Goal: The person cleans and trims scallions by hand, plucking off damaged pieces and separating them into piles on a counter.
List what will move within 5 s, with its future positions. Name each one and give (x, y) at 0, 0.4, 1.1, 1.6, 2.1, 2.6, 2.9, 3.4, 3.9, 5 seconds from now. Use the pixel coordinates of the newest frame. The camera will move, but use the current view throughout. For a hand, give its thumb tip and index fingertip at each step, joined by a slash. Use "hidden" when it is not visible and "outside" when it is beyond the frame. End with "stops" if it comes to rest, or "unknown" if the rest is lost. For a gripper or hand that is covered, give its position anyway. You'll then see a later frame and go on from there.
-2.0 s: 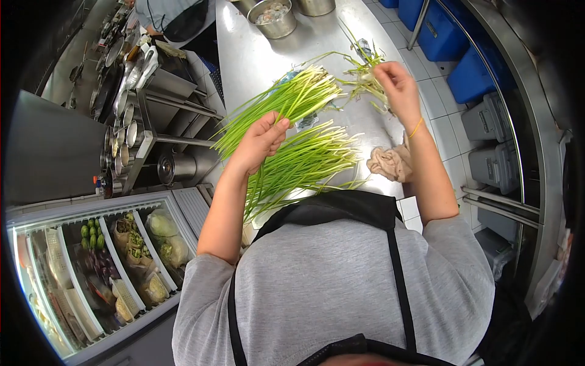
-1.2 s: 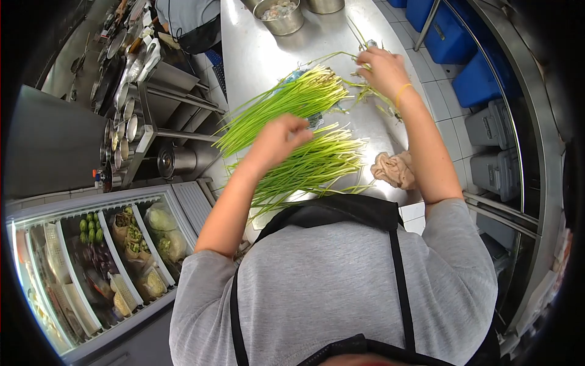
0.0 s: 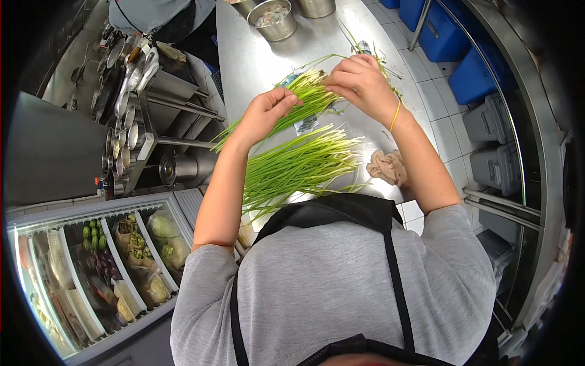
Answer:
green scallion: (274, 112) (270, 115) (279, 139) (282, 138) (282, 151) (282, 169) hidden hidden hidden hidden
small bunch of scallions: hidden hidden hidden hidden hidden hidden hidden (274, 95) (267, 96) (257, 95)
left hand: (297, 98)/(299, 106) (287, 104)/(288, 110) (284, 129)/(294, 136) (287, 121)/(298, 129) (297, 131)/(306, 139) (307, 162)/(304, 152) (306, 168)/(303, 157) (285, 89)/(282, 86) (289, 86)/(286, 83) (277, 73)/(282, 78)
right hand: (332, 90)/(333, 85) (374, 76)/(377, 75) (302, 77)/(304, 72) (303, 114)/(288, 92) (310, 121)/(314, 116) (301, 82)/(297, 79) (298, 86)/(298, 85) (296, 85)/(295, 82) (307, 63)/(307, 62) (341, 71)/(342, 63)

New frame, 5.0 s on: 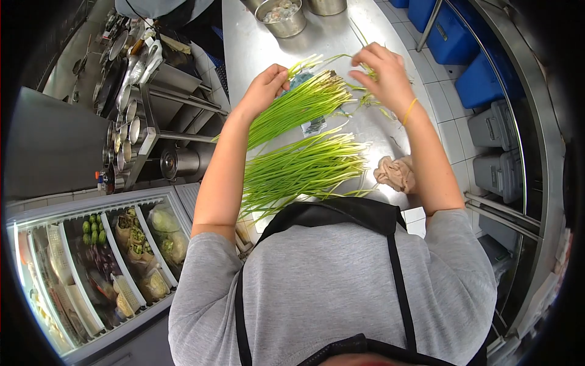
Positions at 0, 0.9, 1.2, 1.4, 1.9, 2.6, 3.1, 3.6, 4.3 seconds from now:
small bunch of scallions: (265, 94) (282, 100) (288, 101) (291, 103) (285, 113) (290, 116) (293, 115) (285, 118) (284, 145)
left hand: (287, 72)/(291, 77) (309, 86)/(308, 88) (313, 90)/(312, 93) (316, 94)/(314, 98) (307, 104)/(306, 108) (312, 106)/(311, 111) (317, 105)/(316, 110) (306, 105)/(307, 111) (303, 133)/(305, 139)
right hand: (355, 74)/(356, 66) (347, 81)/(351, 76) (334, 87)/(334, 80) (336, 90)/(338, 86) (387, 77)/(390, 75) (347, 103)/(351, 88) (336, 109)/(338, 100) (392, 79)/(395, 78) (346, 76)/(350, 75)

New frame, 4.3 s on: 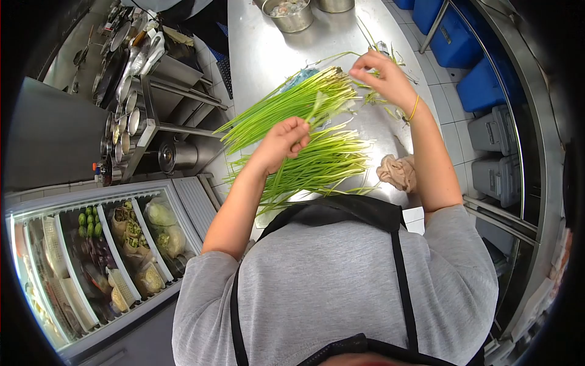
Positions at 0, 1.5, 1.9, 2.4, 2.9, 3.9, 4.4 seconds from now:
small bunch of scallions: (289, 139) (294, 155) hidden hidden hidden hidden hidden
green scallion: hidden hidden hidden (277, 95) (282, 96) (277, 96) (286, 108)
left hand: (308, 127)/(310, 134) (319, 148)/(315, 144) (325, 165)/(326, 150) (300, 83)/(295, 64) (304, 89)/(308, 97) (308, 98)/(316, 88) (316, 108)/(323, 99)
right hand: (354, 72)/(358, 72) (394, 80)/(391, 81) (324, 70)/(325, 68) (328, 75)/(329, 71) (368, 69)/(368, 68) (351, 95)/(351, 90) (351, 88)/(352, 86)

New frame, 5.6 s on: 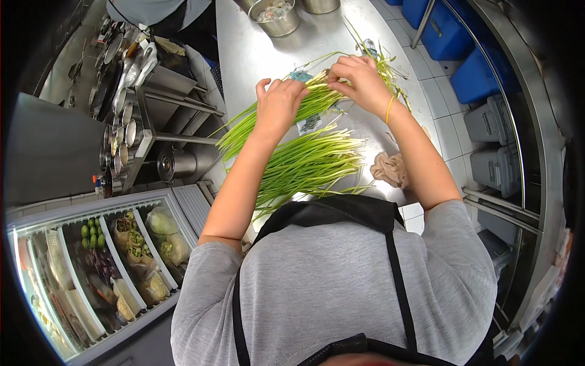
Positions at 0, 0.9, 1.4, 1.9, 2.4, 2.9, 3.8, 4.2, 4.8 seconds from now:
green scallion: (280, 99) (275, 138) hidden hidden hidden hidden hidden hidden hidden
left hand: (306, 93)/(301, 88) (299, 129)/(294, 127) (266, 90)/(264, 88) (259, 91)/(257, 88) (280, 98)/(273, 85) (307, 101)/(306, 99) (304, 105)/(301, 106) (295, 105)/(292, 109) (302, 102)/(301, 108)
right hand: (333, 84)/(336, 79) (363, 87)/(358, 79) (335, 88)/(333, 85) (343, 87)/(341, 83) (342, 92)/(339, 88) (335, 97)/(334, 90) (319, 99)/(319, 96) (371, 75)/(374, 74) (325, 98)/(325, 93)

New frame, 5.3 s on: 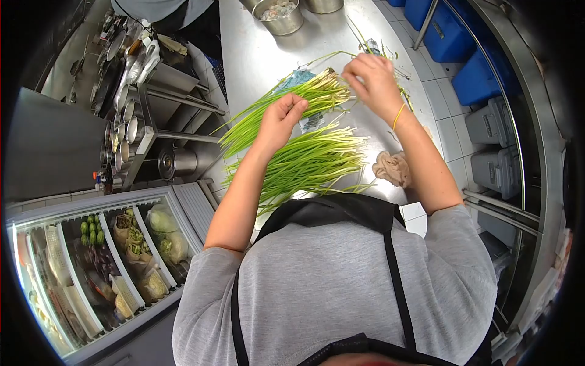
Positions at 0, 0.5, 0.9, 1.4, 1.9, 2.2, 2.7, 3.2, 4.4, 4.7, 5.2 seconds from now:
green scallion: (287, 111) (294, 108) (288, 109) (280, 109) (289, 107) (279, 110) (278, 110) (281, 109) (265, 139) (276, 159) (255, 140)
left hand: (305, 103)/(305, 110) (314, 103)/(310, 107) (308, 105)/(303, 108) (298, 103)/(295, 106) (309, 102)/(303, 104) (297, 105)/(293, 107) (295, 102)/(292, 107) (299, 101)/(298, 105) (280, 129)/(279, 134) (299, 155)/(295, 153) (243, 125)/(252, 123)
right hand: (346, 76)/(350, 74) (325, 102)/(326, 96) (347, 98)/(350, 95) (370, 86)/(370, 77) (331, 101)/(332, 97) (362, 86)/(362, 84) (358, 86)/(360, 77) (337, 91)/(340, 87) (388, 85)/(389, 79) (358, 74)/(358, 68) (288, 133)/(274, 127)

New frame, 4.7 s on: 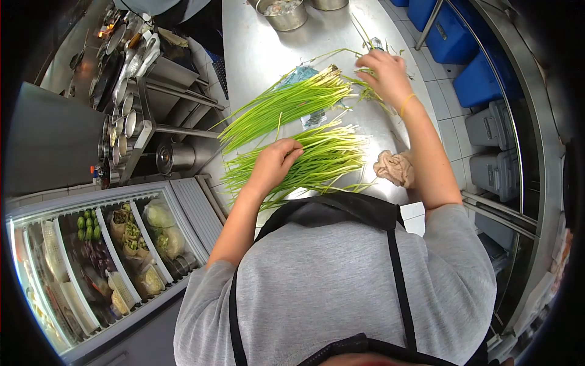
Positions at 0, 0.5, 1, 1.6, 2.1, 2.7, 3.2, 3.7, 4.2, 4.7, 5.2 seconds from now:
green scallion: (277, 156) (257, 135) (205, 131) (278, 148) hidden hidden hidden hidden hidden hidden hidden
green scallion: hidden hidden hidden hidden hidden (289, 105) (290, 105) (287, 106) (288, 107) (285, 109) (277, 110)
left hand: (300, 151)/(297, 150) (245, 120)/(254, 118) (200, 119)/(208, 115) (307, 143)/(306, 134) (308, 103)/(305, 92) (317, 103)/(309, 99) (313, 101)/(301, 98) (308, 98)/(301, 100) (304, 91)/(309, 106) (307, 98)/(311, 109) (304, 98)/(307, 109)
right hand: (363, 72)/(363, 66) (290, 130)/(276, 123) (342, 78)/(340, 75) (326, 74)/(324, 71) (343, 96)/(341, 89) (341, 90)/(342, 83) (333, 90)/(330, 80) (346, 65)/(348, 63) (345, 78)/(346, 64) (346, 60)/(347, 57) (347, 60)/(346, 60)

